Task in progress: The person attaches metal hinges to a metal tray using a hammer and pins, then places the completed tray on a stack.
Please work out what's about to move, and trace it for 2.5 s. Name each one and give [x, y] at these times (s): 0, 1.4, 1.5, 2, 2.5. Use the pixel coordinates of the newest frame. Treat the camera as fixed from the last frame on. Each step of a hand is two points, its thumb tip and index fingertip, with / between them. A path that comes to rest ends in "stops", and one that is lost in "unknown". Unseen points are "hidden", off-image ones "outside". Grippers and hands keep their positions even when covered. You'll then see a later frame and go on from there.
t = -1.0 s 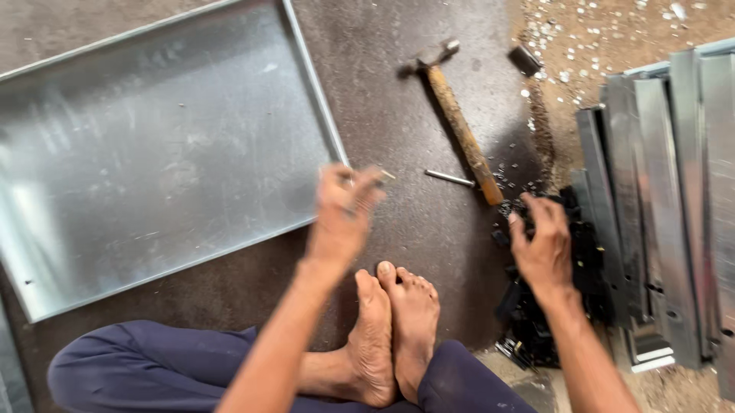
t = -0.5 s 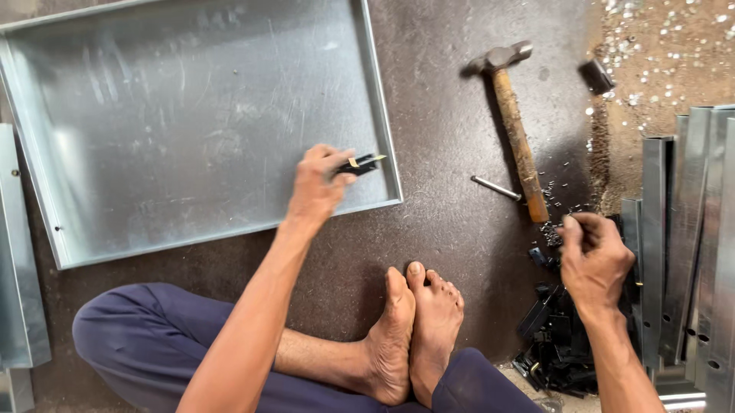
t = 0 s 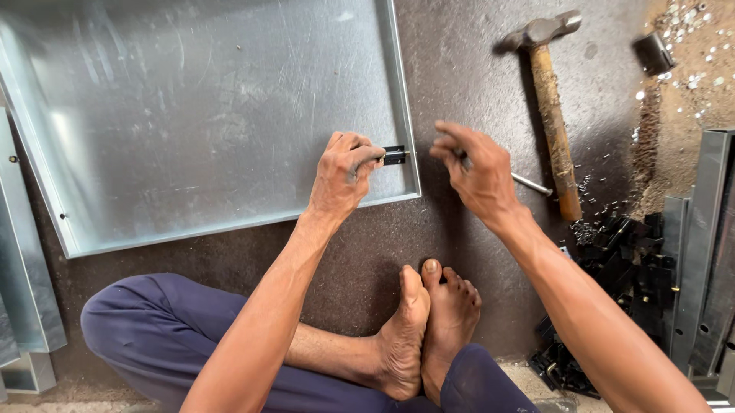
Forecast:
black metal hinge with brass pin: [389, 155] [426, 145] stops
hammer with wooden handle: [551, 112] [551, 112] [547, 103] [490, 186] [494, 181]
left hand: [378, 161]/[383, 152] [416, 155]/[413, 145] [416, 154]/[415, 144] [413, 154]/[411, 146] [414, 149]/[408, 147]
right hand: [437, 149]/[436, 124] [545, 145]/[575, 137] [547, 145]/[578, 143] [499, 242]/[493, 253] [491, 232]/[496, 252]

